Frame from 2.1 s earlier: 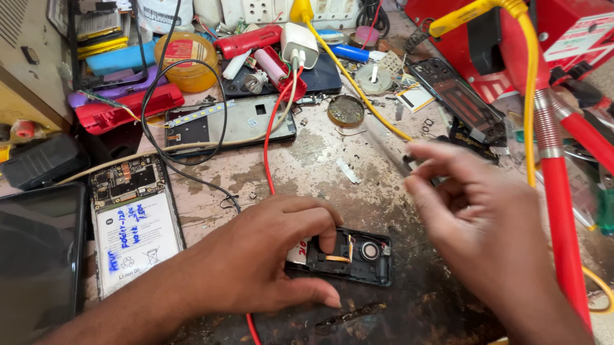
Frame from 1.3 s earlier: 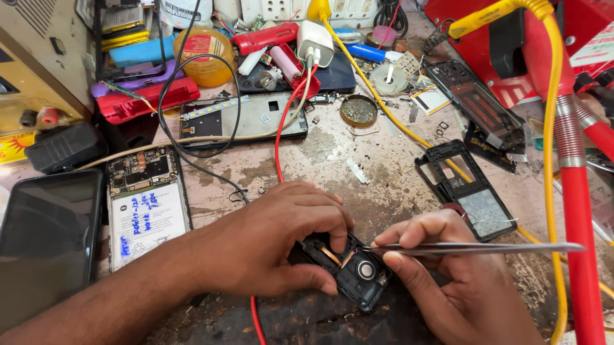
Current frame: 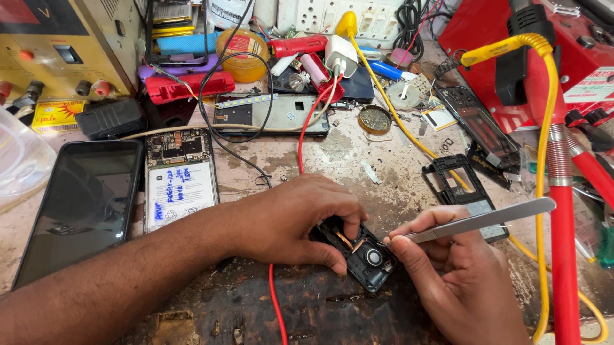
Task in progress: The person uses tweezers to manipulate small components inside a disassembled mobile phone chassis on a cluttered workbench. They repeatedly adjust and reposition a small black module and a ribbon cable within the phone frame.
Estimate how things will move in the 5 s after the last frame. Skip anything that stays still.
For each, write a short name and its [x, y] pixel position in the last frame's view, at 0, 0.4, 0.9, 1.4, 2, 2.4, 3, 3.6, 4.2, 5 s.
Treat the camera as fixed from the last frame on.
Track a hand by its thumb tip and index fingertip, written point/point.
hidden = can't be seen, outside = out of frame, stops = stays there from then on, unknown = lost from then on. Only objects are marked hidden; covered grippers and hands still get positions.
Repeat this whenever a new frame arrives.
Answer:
metal tweezers: [472, 222] [475, 224] [453, 236] [465, 217] [491, 235] [481, 286] [459, 297] [462, 291] [470, 292] [471, 290]
left hand: [341, 279]/[345, 235] [345, 277]/[354, 223] [342, 276]/[355, 220] [345, 276]/[361, 220] [344, 276]/[353, 229] [343, 276]/[352, 231] [344, 276]/[351, 232] [345, 276]/[351, 232] [345, 277]/[374, 236] [362, 233]/[360, 231]
right hand: [402, 247]/[415, 231] [403, 242]/[417, 225] [397, 247]/[401, 232] [397, 237]/[410, 221] [450, 229]/[454, 221] [419, 264]/[435, 255] [405, 269]/[421, 263] [408, 268]/[424, 262] [407, 267]/[418, 259] [403, 266]/[414, 259]

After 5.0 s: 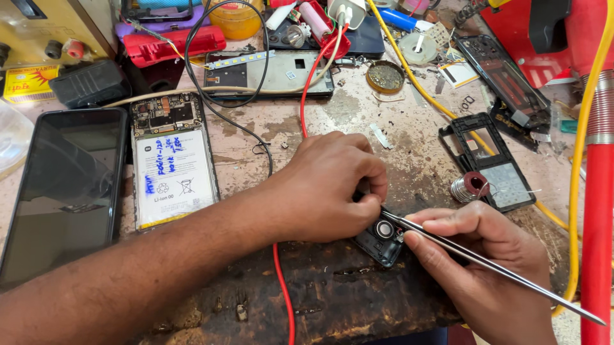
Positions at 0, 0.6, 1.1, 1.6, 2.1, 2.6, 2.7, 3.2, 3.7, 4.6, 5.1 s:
small black keypad phone chassis: [372, 230] [365, 225] stops
left hand: [371, 205]/[368, 203] [361, 268]/[370, 202] [360, 269]/[364, 201] [360, 267]/[364, 202] [359, 268]/[367, 203] [359, 267]/[375, 213] [359, 266]/[371, 214] [356, 268]/[361, 218] [355, 269]/[362, 217] [358, 270]/[366, 220] [358, 270]/[367, 219]
right hand: [415, 240]/[429, 232] [418, 242]/[432, 231] [418, 239]/[432, 229] [417, 239]/[427, 229] [418, 238]/[429, 228] [416, 241]/[425, 231] [414, 241]/[424, 231] [427, 240]/[441, 232] [427, 241]/[442, 235] [422, 241]/[433, 235] [423, 242]/[434, 236]

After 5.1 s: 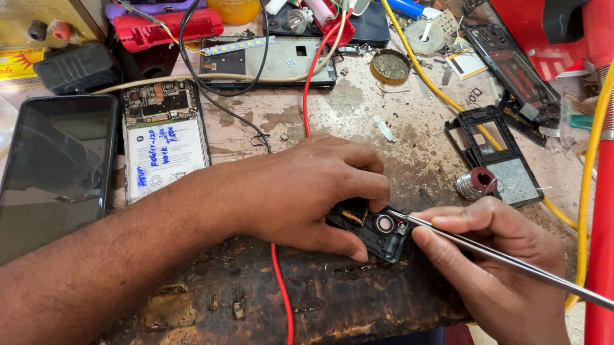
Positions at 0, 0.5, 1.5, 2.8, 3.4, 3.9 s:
right hand: [426, 237]/[438, 231] [430, 237]/[444, 234] [432, 236]/[450, 231] [438, 237]/[456, 234] stops

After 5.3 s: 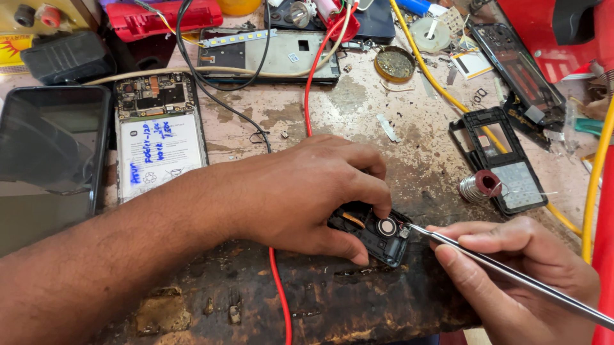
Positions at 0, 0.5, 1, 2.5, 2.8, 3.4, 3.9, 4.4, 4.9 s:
right hand: [453, 255]/[470, 249] [451, 255]/[466, 251] [448, 252]/[464, 248] [452, 248]/[468, 244] [451, 251]/[465, 247] [447, 249]/[463, 240] [449, 249]/[463, 239] [442, 248]/[455, 246] [447, 252]/[458, 246]

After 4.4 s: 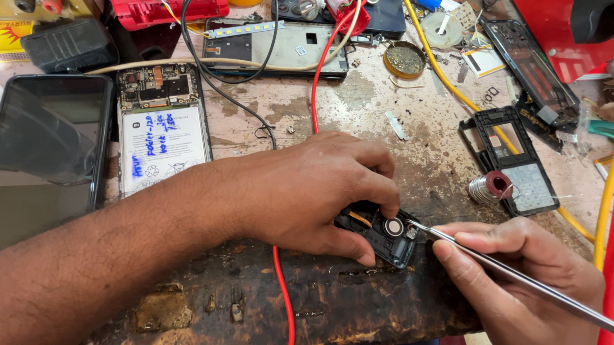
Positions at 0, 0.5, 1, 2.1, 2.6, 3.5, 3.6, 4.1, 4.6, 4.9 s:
metal tweezers: [516, 274] [516, 274] [517, 273] [526, 273] [517, 277] [521, 277] [515, 287] [513, 289] [528, 288] [538, 278]
small black keypad phone chassis: [373, 228] [372, 228] [372, 229] [372, 229] [371, 228] [371, 228] [370, 227] [367, 220] [374, 215] [383, 219]
left hand: [363, 269]/[387, 219] [364, 268]/[386, 221] [364, 269]/[387, 219] [363, 270]/[384, 219] [362, 270]/[383, 221] [360, 272]/[380, 220] [361, 270]/[384, 217] [337, 244]/[370, 189] [360, 236]/[411, 157] [388, 261]/[452, 143]
right hand: [448, 249]/[461, 247] [453, 254]/[464, 248] [452, 252]/[465, 247] [464, 250]/[483, 247] [454, 252]/[471, 251] [458, 252]/[476, 245] [442, 263]/[464, 250] [431, 254]/[445, 246] [441, 248]/[456, 240] [470, 233]/[473, 209]

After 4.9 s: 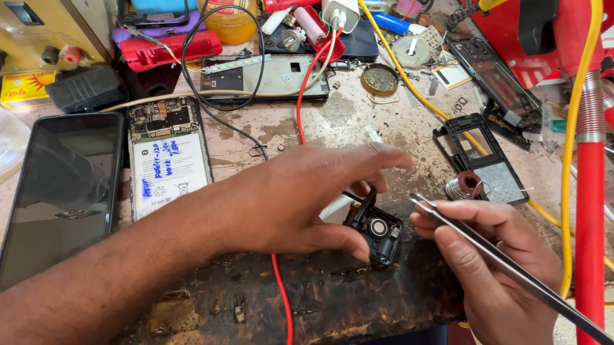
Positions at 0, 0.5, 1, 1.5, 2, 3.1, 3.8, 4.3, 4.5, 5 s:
metal tweezers: [508, 268] [471, 261] [453, 257] [448, 256] [444, 258] [425, 232] [369, 192] [435, 175] [425, 192] [402, 187]
small black keypad phone chassis: [360, 224] [363, 233] [351, 224] [347, 222] [347, 220] [350, 179] [353, 187] [363, 186] [367, 186] [365, 177]
left hand: [367, 262]/[411, 153] [364, 289]/[415, 154] [316, 252]/[359, 191] [311, 250]/[338, 196] [311, 245]/[343, 196] [345, 217]/[344, 117] [330, 209]/[344, 89] [335, 210]/[354, 121] [332, 209]/[351, 124] [339, 204]/[345, 109]
right hand: [446, 232]/[446, 210] [414, 245]/[416, 219] [386, 265]/[407, 220] [379, 265]/[408, 223] [379, 264]/[402, 220] [368, 218]/[381, 183] [350, 209]/[357, 175] [401, 209]/[425, 154] [396, 212]/[417, 165] [385, 202]/[394, 160]

